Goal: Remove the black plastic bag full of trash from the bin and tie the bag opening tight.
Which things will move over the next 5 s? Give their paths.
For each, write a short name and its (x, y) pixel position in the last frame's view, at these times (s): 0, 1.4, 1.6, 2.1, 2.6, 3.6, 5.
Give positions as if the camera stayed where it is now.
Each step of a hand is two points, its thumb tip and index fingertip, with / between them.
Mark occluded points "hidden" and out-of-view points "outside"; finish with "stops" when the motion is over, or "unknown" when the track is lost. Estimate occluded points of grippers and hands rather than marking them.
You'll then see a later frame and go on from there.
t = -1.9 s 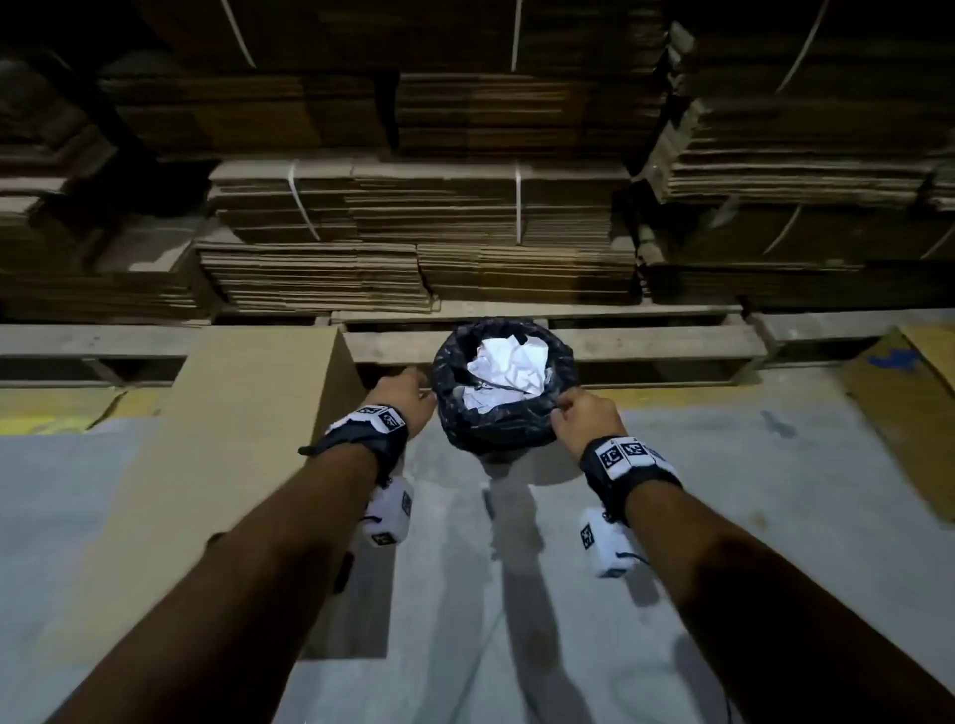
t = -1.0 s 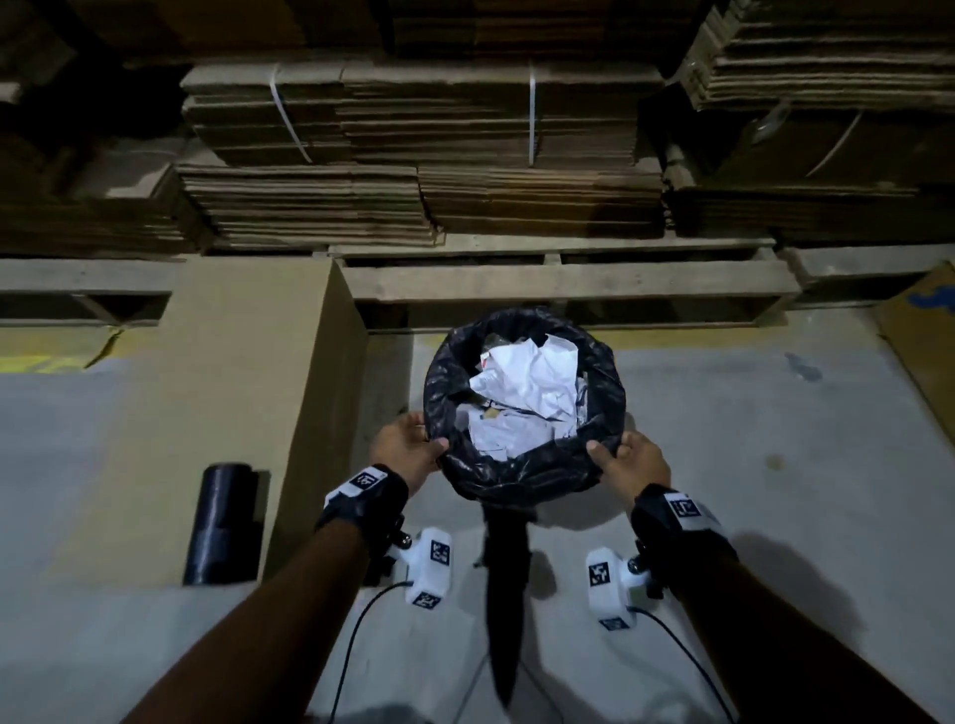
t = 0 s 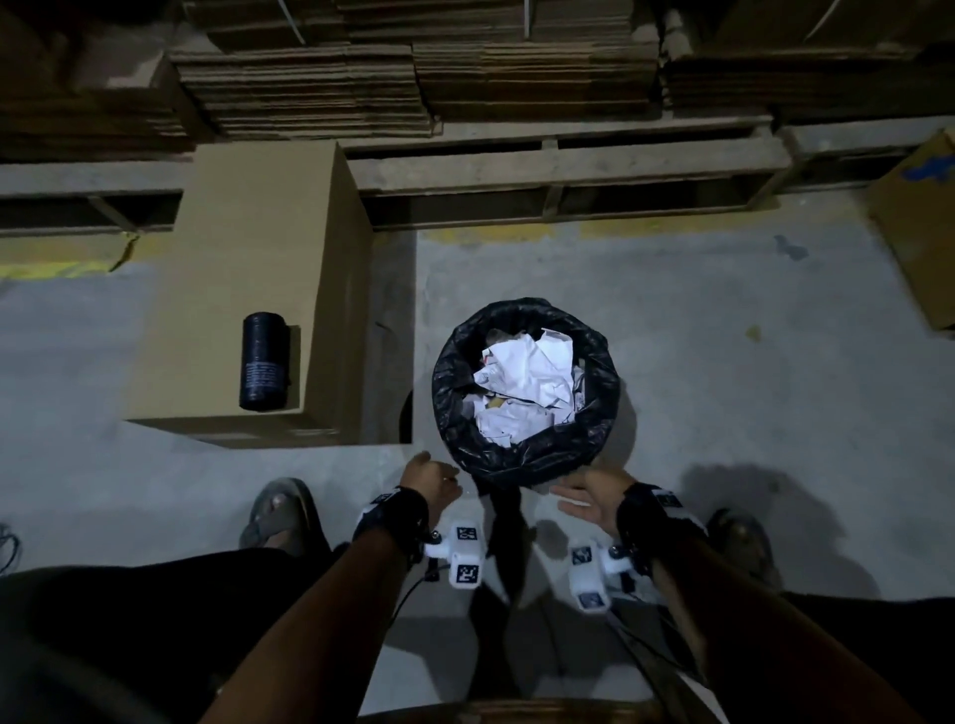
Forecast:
black bag full of trash: (525, 391) (525, 385) (525, 384) (523, 383) (523, 383) (525, 372) (527, 363)
left hand: (448, 472)/(447, 453) (498, 483)/(497, 474) (487, 476)/(484, 473) (450, 456)/(450, 457) (426, 417)/(429, 416) (412, 331)/(412, 340) (472, 302)/(450, 316)
right hand: (562, 490)/(558, 474) (537, 474)/(539, 479) (541, 477)/(543, 482) (566, 447)/(566, 465) (614, 422)/(616, 430) (637, 372)/(630, 383) (581, 291)/(582, 286)

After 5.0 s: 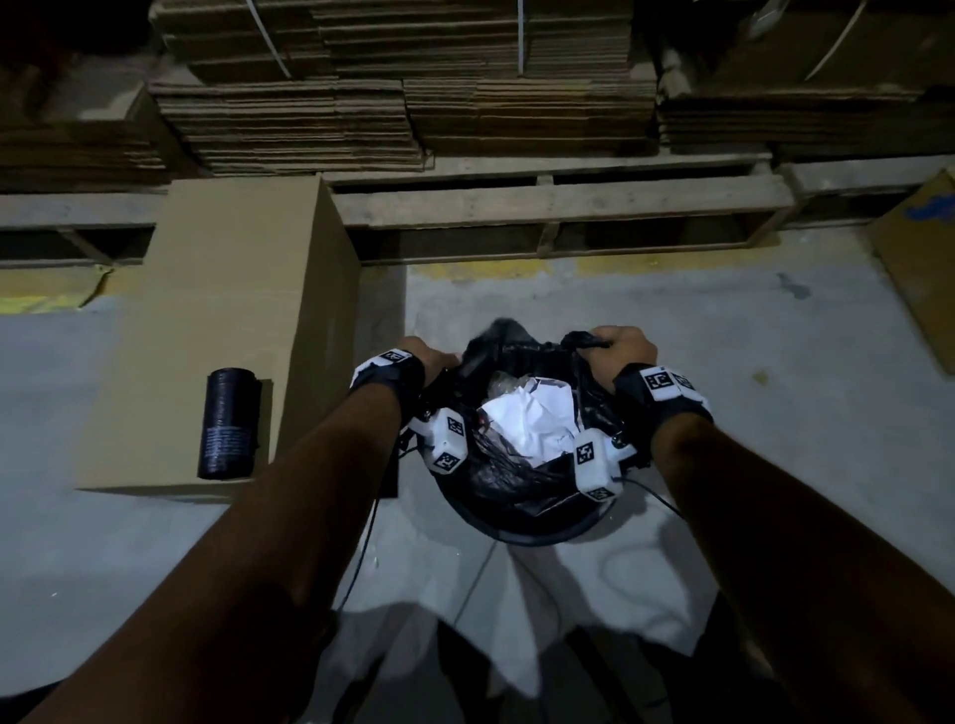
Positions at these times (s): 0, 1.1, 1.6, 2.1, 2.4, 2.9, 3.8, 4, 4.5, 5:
black bag full of trash: (522, 418) (539, 423) (541, 434) (535, 430) (523, 444) (533, 459) (547, 460) (566, 462) (572, 468) (578, 476)
left hand: (462, 355)/(438, 367) (459, 437)/(459, 395) (504, 421)/(512, 423) (508, 454)/(518, 460) (487, 448)/(472, 444) (453, 429)/(441, 430) (447, 376)/(462, 411) (508, 415)/(509, 429) (512, 466)/(507, 481) (527, 428)/(523, 447)
right hand: (581, 345)/(582, 339) (608, 410)/(603, 405) (580, 435)/(567, 412) (559, 429)/(517, 380) (533, 433)/(502, 404) (545, 419)/(561, 419) (605, 422)/(613, 395) (614, 438)/(650, 388) (619, 430)/(652, 463) (646, 479)/(623, 478)

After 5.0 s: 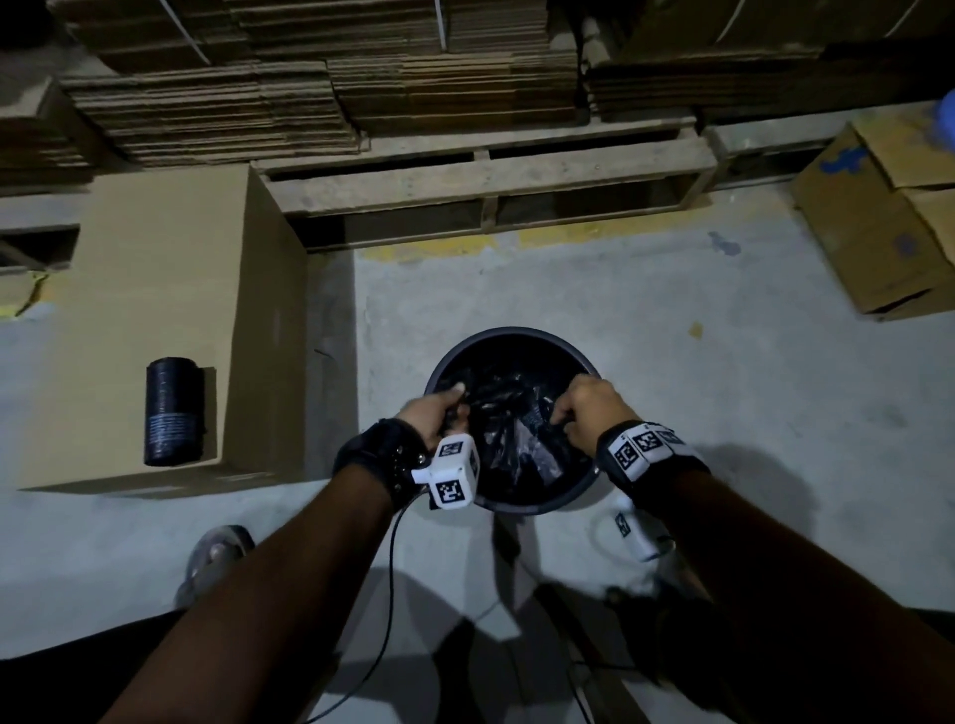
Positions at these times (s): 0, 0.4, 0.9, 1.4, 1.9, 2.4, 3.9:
black bag full of trash: (512, 430) (486, 432) (482, 442) (475, 437) (464, 422) (464, 413) (462, 422)
left hand: (463, 390)/(457, 407) (471, 407)/(469, 398) (436, 411)/(465, 427) (486, 424)/(493, 430) (488, 424)/(481, 435) (472, 427)/(466, 420) (443, 417)/(452, 421)
right hand: (574, 427)/(554, 428) (514, 459)/(504, 443) (521, 435)/(513, 436) (508, 440)/(499, 439) (504, 412)/(502, 408) (490, 406)/(489, 402) (481, 420)/(483, 394)

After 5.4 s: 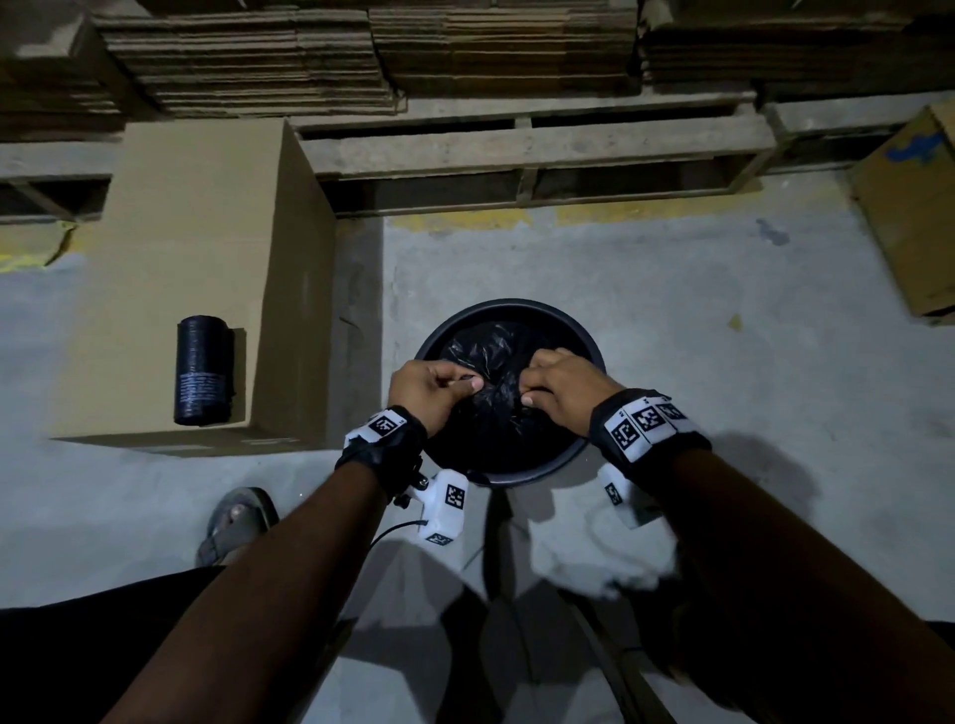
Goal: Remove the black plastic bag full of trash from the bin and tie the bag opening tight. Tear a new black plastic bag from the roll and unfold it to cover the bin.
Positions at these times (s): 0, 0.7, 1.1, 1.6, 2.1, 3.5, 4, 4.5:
round dark plastic bin: (509, 393) (509, 393) (509, 393) (508, 445) (490, 384) stops
black bag full of trash: (501, 388) (512, 408) (502, 426) (494, 431) (538, 304) (710, 361) stops
roll of black bags: (203, 369) (203, 369) (203, 369) (203, 369) (203, 369) (201, 346) (325, 335) (444, 357)
left hand: (480, 381)/(480, 380) (473, 375)/(468, 375) (437, 394)/(427, 373) (421, 433)/(422, 427) (414, 407)/(412, 403) (227, 347)/(192, 343) (333, 333)/(335, 334) (446, 356)/(464, 346)
right hand: (523, 397)/(524, 398) (553, 449)/(546, 445) (524, 454)/(529, 420) (532, 445)/(501, 433) (605, 280)/(577, 247) (449, 379)/(460, 339) (440, 350)/(445, 327) (484, 355)/(498, 328)

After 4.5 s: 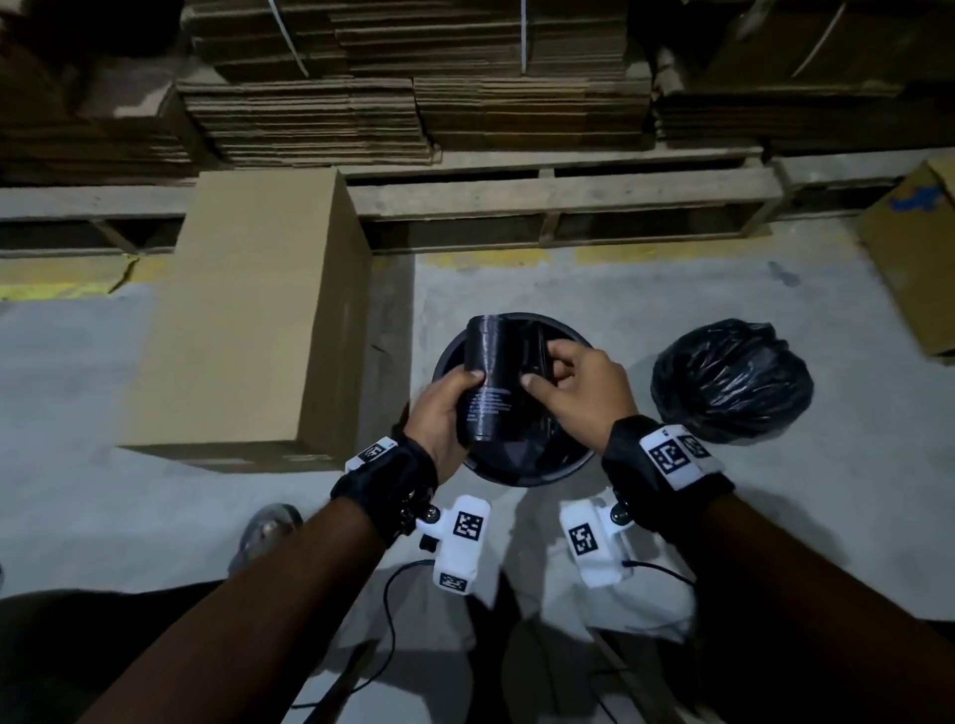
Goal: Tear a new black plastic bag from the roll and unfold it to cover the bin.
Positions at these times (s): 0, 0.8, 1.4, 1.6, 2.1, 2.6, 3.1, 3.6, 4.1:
roll of black bags: (483, 378) (458, 361) (451, 362) (452, 366) (472, 360) (472, 360) (459, 347) (448, 346) (448, 347)
new black plastic bag: (522, 373) (518, 392) (515, 387) (516, 382) (520, 397) (523, 387) (521, 373) (514, 384) (509, 378)
left hand: (486, 376)/(502, 368) (483, 380)/(463, 348) (478, 381)/(457, 347) (483, 389)/(457, 346) (495, 379)/(469, 332) (501, 404)/(474, 348) (499, 390)/(463, 339) (466, 371)/(441, 341) (462, 370)/(443, 346)
right hand: (521, 376)/(531, 353) (560, 388)/(544, 373) (562, 383)/(532, 359) (574, 372)/(547, 378) (536, 399)/(572, 391) (559, 394)/(554, 394) (572, 391)/(561, 382) (549, 414)/(559, 398) (559, 400)/(519, 379)

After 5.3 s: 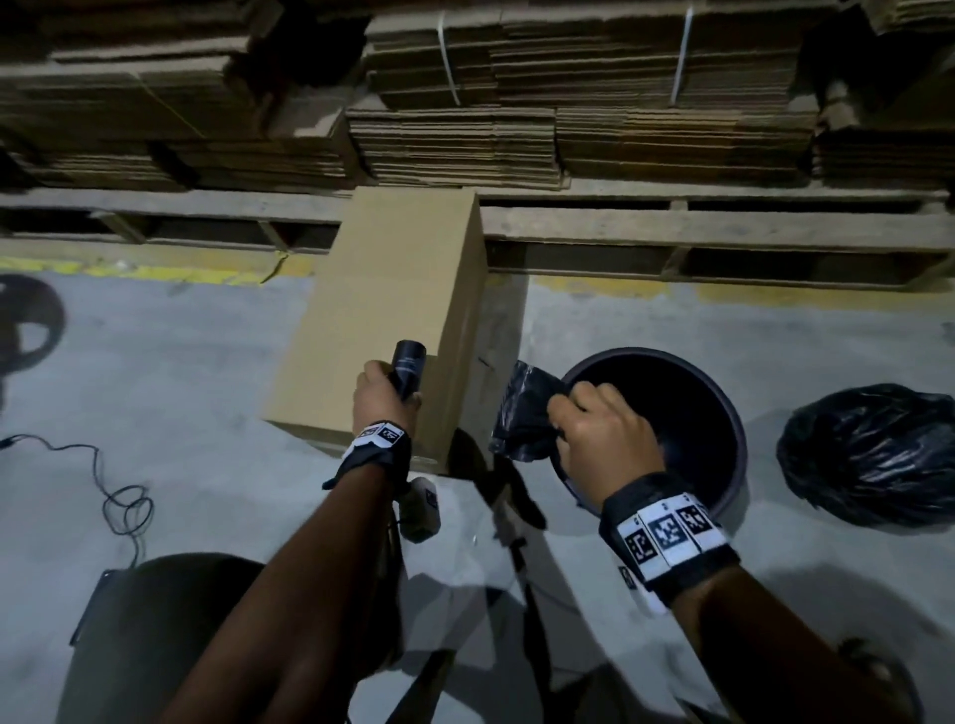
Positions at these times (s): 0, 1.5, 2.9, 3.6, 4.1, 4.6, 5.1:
roll of black bags: (406, 370) (426, 378) stops
new black plastic bag: (530, 412) (698, 417) (689, 418) (675, 421) (686, 376) (663, 388) (659, 418)
left hand: (418, 400)/(390, 377) (689, 437)/(699, 398) (695, 404)/(681, 407) (638, 378)/(603, 401) (591, 367)/(608, 363) (586, 410)/(579, 336) (559, 456)/(534, 384)
right hand: (584, 443)/(570, 428) (693, 427)/(699, 402) (707, 412)/(713, 397) (728, 399)/(732, 407) (787, 383)/(809, 406) (800, 436)/(737, 435) (782, 483)/(788, 469)

